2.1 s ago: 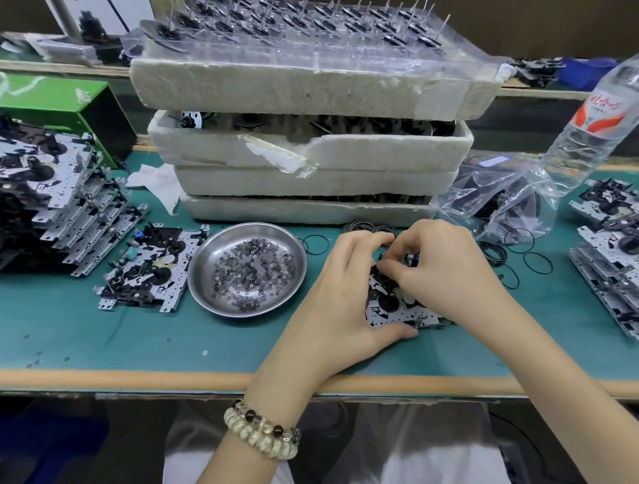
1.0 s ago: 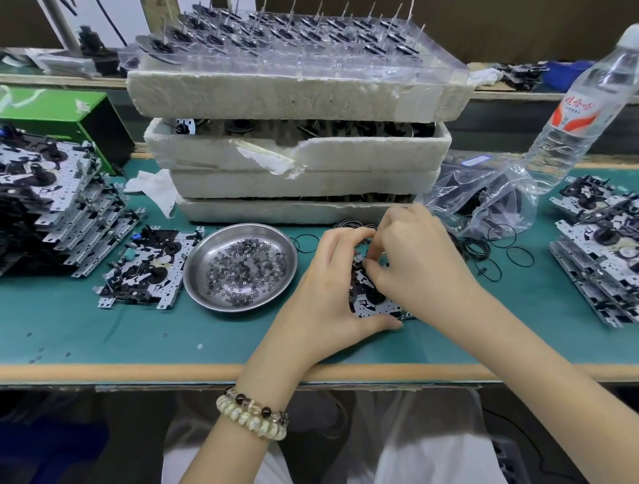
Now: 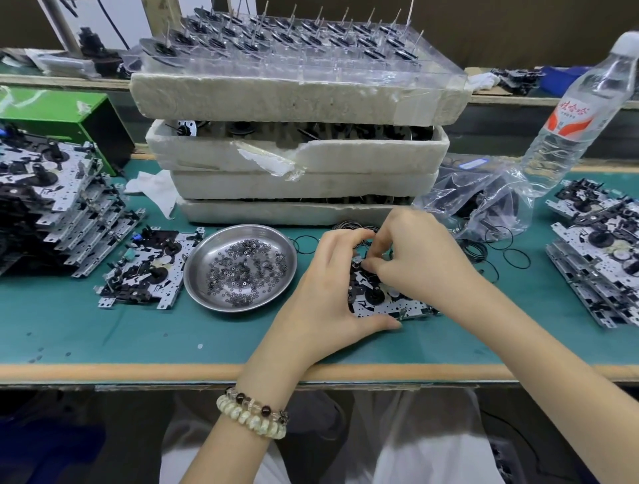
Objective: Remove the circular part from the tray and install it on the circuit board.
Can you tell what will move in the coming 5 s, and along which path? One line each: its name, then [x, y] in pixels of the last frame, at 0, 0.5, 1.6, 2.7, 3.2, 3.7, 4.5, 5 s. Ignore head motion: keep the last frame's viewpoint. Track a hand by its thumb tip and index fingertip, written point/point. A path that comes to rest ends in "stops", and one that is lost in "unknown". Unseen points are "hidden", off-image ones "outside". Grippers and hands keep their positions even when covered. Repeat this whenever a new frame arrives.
metal cassette mechanism board: [386, 291] [386, 291] [386, 291] [462, 205] [546, 168] outside outside outside
left hand: [402, 324]/[374, 234] [401, 330]/[380, 236] [339, 269]/[346, 222] [320, 244]/[323, 210] [329, 247]/[334, 218] [343, 253]/[358, 226] [353, 255]/[369, 233] [349, 256]/[361, 236]
right hand: [367, 255]/[364, 260] [366, 255]/[367, 257] [383, 353]/[367, 249] [482, 186]/[434, 187] [587, 139]/[522, 142] outside outside [551, 204]/[534, 195]

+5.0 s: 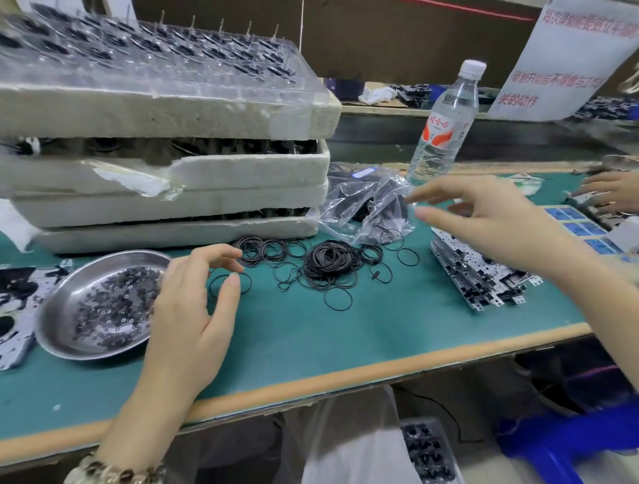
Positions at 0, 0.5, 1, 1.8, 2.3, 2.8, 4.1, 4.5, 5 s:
metal cassette mechanism board: [491, 205] [462, 209] [462, 209] [462, 209] hidden hidden hidden hidden hidden
thin black rubber belt: [287, 275] [287, 275] [277, 277] [274, 274] [311, 262] [423, 181] hidden hidden hidden
left hand: [235, 277]/[244, 255] [239, 282]/[251, 267] [246, 282]/[253, 256] [246, 280]/[246, 285] [256, 284]/[257, 273] [255, 286]/[259, 273] [261, 287]/[265, 281] stops
right hand: [414, 210]/[404, 201] [311, 274]/[309, 272] [296, 269]/[292, 269] [292, 256]/[291, 266] [316, 247]/[315, 250] [426, 165]/[426, 169] [413, 233]/[418, 224] [404, 213]/[408, 218] [403, 225]/[412, 217]

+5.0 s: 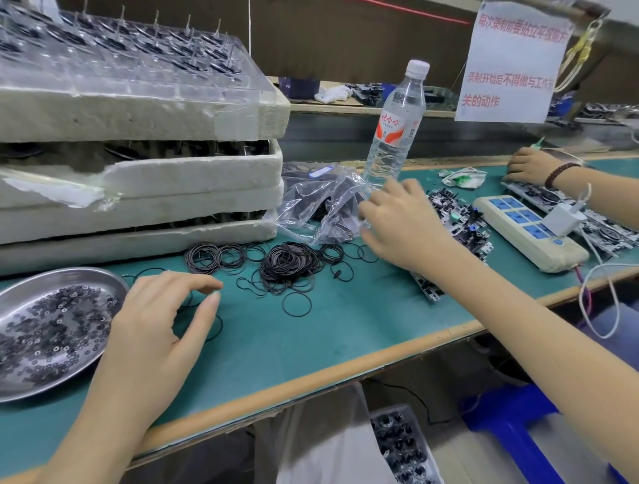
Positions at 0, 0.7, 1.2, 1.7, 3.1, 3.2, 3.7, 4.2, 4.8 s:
metal cassette mechanism board: [459, 227] [434, 221] [445, 172] [444, 194] hidden hidden hidden hidden hidden
thin black rubber belt: hidden hidden hidden hidden hidden hidden [355, 256] [289, 281] [295, 283]
left hand: [214, 301]/[220, 292] [218, 299]/[222, 292] [218, 298]/[221, 292] [222, 298]/[225, 292] [215, 304]/[222, 297] [215, 302]/[219, 297] [212, 300]/[219, 295] outside outside
right hand: [361, 223]/[370, 215] [410, 246]/[423, 194] [430, 196]/[443, 160] [424, 212]/[439, 187] [357, 283]/[358, 275] [355, 280]/[353, 278] [346, 254]/[343, 253] [285, 272]/[281, 281] [308, 268]/[303, 268]

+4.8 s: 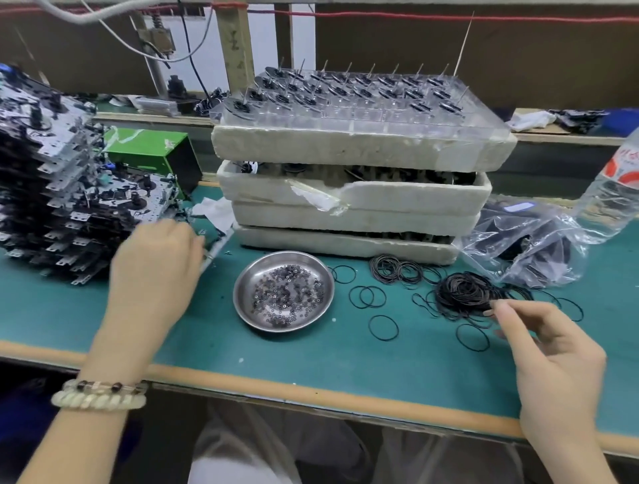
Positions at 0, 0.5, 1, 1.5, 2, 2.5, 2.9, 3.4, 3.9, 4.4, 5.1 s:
metal cassette mechanism board: [200, 245] [432, 314] [440, 348] [442, 355] stops
round flywheel with shaft: hidden hidden hidden hidden hidden [422, 95] [475, 251] [484, 316] [484, 323] [462, 329] [466, 352]
thin black rubber belt: [483, 315] [544, 305] [541, 310] [536, 308] [529, 306] [515, 311] [586, 276] [496, 311] [506, 312] [476, 328] [488, 353]
left hand: [190, 240]/[178, 256] [399, 260]/[400, 302] [384, 335]/[379, 327] [353, 319]/[343, 317] [415, 78]/[403, 103] [411, 70]/[400, 68] [469, 223]/[466, 249] [460, 295]/[457, 335] [466, 306]/[466, 314] [442, 306]/[432, 318] [435, 314]/[436, 291]
right hand: [500, 304]/[498, 303] [565, 310]/[563, 312] [554, 308]/[552, 308] [551, 305]/[549, 306] [539, 308]/[543, 305] [532, 312]/[526, 306] [608, 281]/[590, 280] [500, 318]/[525, 338] [523, 320]/[492, 309] [469, 340]/[513, 336] [472, 373]/[514, 364]

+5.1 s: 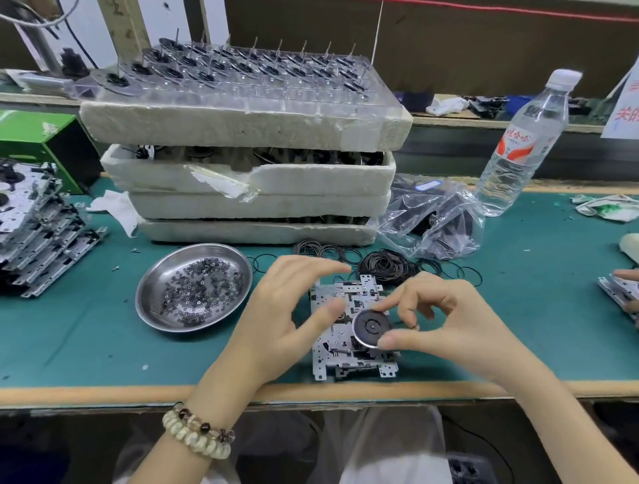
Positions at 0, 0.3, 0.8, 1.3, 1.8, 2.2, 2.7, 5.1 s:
metal cassette mechanism board: [349, 331] [348, 332] [350, 332] [336, 328] [336, 328] [343, 313] [306, 293] hidden
round flywheel with shaft: [371, 327] [376, 317] [357, 294] [354, 294] [356, 296] [359, 286] hidden hidden
thin black rubber belt: [391, 325] [392, 321] [380, 319] [368, 317] [356, 315] [354, 299] hidden hidden
left hand: [341, 294]/[347, 272] [302, 259]/[318, 269] [340, 290]/[356, 293] [328, 278]/[356, 289] [325, 275]/[354, 277] [271, 251]/[305, 240] [188, 260]/[220, 236] unknown
right hand: [376, 347]/[413, 333] [373, 336]/[415, 338] [354, 308]/[379, 316] [344, 347]/[348, 344] [403, 305]/[420, 337] [402, 291]/[420, 311] [328, 331]/[320, 359] [204, 263]/[212, 271]

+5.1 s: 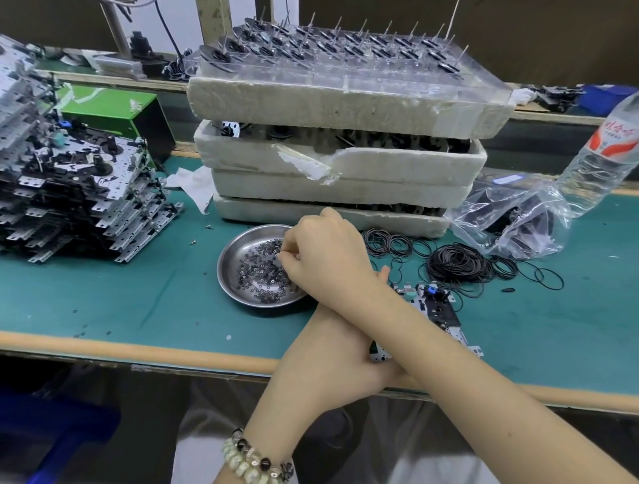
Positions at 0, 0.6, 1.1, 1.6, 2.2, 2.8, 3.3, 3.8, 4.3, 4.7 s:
tiny retaining washer: hidden [280, 249] [377, 236] [391, 292] [386, 293] hidden hidden hidden hidden hidden
right hand: [283, 243]/[287, 251] [283, 234]/[286, 243] [376, 232]/[381, 257] [384, 290]/[404, 307] [381, 292]/[401, 309] [379, 297]/[398, 308] [380, 289]/[401, 303] [378, 292]/[401, 303] [379, 295]/[398, 292] [377, 294]/[395, 292]

